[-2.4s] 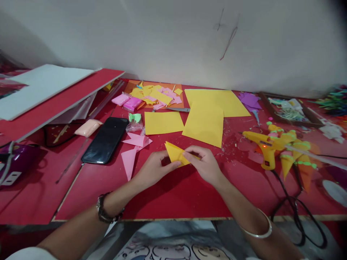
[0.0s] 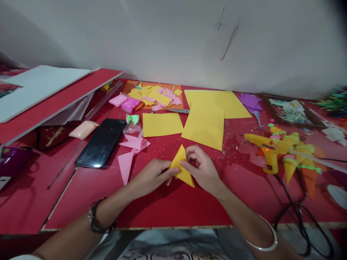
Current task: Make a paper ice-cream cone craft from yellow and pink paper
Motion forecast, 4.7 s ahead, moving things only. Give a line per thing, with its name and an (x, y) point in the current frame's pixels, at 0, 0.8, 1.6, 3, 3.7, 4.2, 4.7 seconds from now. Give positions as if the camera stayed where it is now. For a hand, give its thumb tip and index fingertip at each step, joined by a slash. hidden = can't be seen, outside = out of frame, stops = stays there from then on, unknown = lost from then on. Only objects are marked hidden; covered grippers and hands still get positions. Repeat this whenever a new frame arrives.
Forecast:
folded yellow paper with pointed flaps: (182, 165) (178, 157) (180, 162) (186, 164) (181, 157) (159, 148) (148, 153)
left hand: (180, 169)/(172, 182) (174, 160)/(171, 150) (184, 174)/(181, 158) (181, 176)/(171, 190) (176, 167)/(169, 185) (157, 162)/(159, 180) (150, 171)/(154, 183)
right hand: (181, 161)/(184, 158) (182, 168)/(175, 163) (184, 158)/(186, 154) (179, 168)/(179, 169) (180, 162)/(184, 173) (168, 145)/(167, 143) (149, 133)/(151, 120)

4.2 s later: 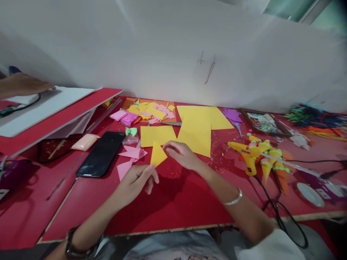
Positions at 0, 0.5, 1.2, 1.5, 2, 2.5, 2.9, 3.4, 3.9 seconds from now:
folded yellow paper with pointed flaps: (157, 155) (148, 158) (157, 156) (155, 156) (149, 153) stops
small yellow paper sheet: (158, 135) (158, 136) (176, 118) (185, 164) (183, 175) stops
left hand: (156, 166)/(157, 183) (150, 174)/(152, 186) (157, 166)/(154, 180) (151, 164)/(140, 173) (121, 146)/(113, 133) (152, 165)/(155, 151) (175, 196)/(185, 173) (172, 173)/(175, 156) (173, 194)/(179, 165)
right hand: (165, 152)/(164, 151) (147, 144)/(149, 133) (178, 119)/(169, 118) (204, 166)/(189, 167) (202, 186)/(188, 186) (201, 188)/(188, 188) (203, 189)/(190, 189) (203, 188)/(191, 190) (201, 191)/(191, 190)

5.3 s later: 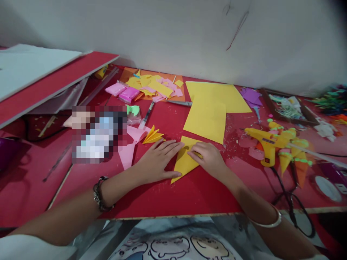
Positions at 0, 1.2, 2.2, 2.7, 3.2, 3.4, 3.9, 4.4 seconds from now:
small yellow paper sheet: (187, 159) (187, 157) (192, 156) (192, 155) (195, 153) (196, 153) stops
left hand: (183, 176)/(185, 145) (179, 180)/(188, 164) (175, 183)/(189, 161) (173, 184)/(189, 161) (190, 172)/(192, 156) (194, 176)/(194, 155) (190, 165)/(192, 156) (195, 162)/(197, 157)
right hand: (188, 153)/(192, 156) (188, 151)/(193, 155) (213, 170)/(203, 164) (209, 167)/(204, 153) (205, 163)/(202, 155) (205, 162)/(202, 156) (205, 165)/(199, 154) (210, 158)/(206, 149)

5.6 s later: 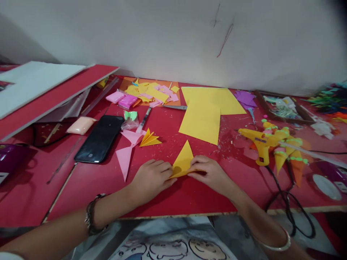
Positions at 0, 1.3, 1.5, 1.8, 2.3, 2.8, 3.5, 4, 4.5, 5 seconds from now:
small yellow paper sheet: (183, 161) (183, 160) (182, 160) (181, 161) (183, 161) (182, 161) (195, 168) (195, 166) (192, 169) (192, 170)
yellow paper strip: hidden hidden hidden hidden hidden hidden hidden hidden (199, 166) (201, 173)
left hand: (175, 178)/(171, 175) (161, 177)/(179, 177) (152, 179)/(170, 176) (152, 179)/(170, 175) (151, 181)/(166, 177) (153, 181)/(167, 177) (185, 166)/(186, 157) (184, 166)/(181, 157) (184, 169)/(185, 154) (184, 167)/(185, 156)
right hand: (189, 174)/(187, 174) (189, 168)/(192, 169) (193, 170)/(184, 161) (192, 179)/(174, 174) (217, 181)/(192, 173) (193, 172)/(186, 159) (201, 154)/(194, 159) (198, 152)/(196, 148) (196, 153)/(206, 162) (198, 159)/(202, 167)

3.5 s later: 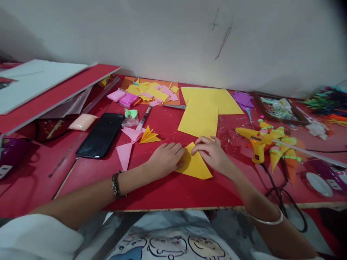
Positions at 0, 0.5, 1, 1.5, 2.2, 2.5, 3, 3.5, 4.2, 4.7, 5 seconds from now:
small yellow paper sheet: (192, 164) (192, 162) (190, 165) (189, 166) (187, 166) (187, 167) (188, 167) (191, 170) (177, 163) (175, 167) (177, 165)
yellow paper strip: hidden hidden (197, 162) (198, 169) (196, 162) (199, 164) (212, 172) (204, 156) (153, 90) hidden hidden
left hand: (183, 162)/(184, 154) (182, 162)/(180, 154) (182, 166)/(183, 151) (182, 163)/(183, 153) (182, 167)/(186, 162) (182, 167)/(188, 161) (182, 167)/(188, 161) (192, 161)/(194, 152) (154, 91)/(153, 96) (152, 94)/(149, 83) (170, 151)/(187, 150)
right hand: (198, 151)/(192, 156) (195, 148)/(193, 145) (194, 150)/(203, 158) (196, 155)/(200, 163) (197, 163)/(201, 171) (202, 165)/(206, 176) (214, 172)/(220, 184) (205, 159)/(209, 171) (184, 173)/(184, 150) (192, 167)/(184, 152) (194, 161)/(188, 162)

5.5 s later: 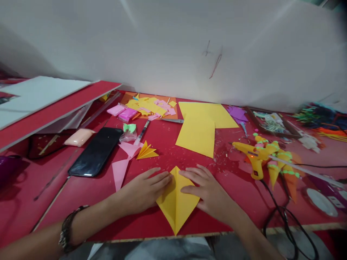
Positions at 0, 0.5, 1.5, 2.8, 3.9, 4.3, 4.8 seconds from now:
small yellow paper sheet: (177, 199) (176, 188) (176, 183) (174, 183) (175, 183) stops
left hand: (162, 197)/(171, 185) (159, 201)/(164, 199) (161, 183)/(156, 188) (153, 192)/(170, 177) (152, 191)/(171, 175) (152, 190)/(171, 172) (168, 189)/(177, 165)
right hand: (196, 194)/(182, 193) (192, 198)/(185, 196) (189, 182)/(194, 191) (189, 179)/(193, 188) (198, 205)/(189, 194) (211, 204)/(205, 194) (187, 192)/(186, 182)

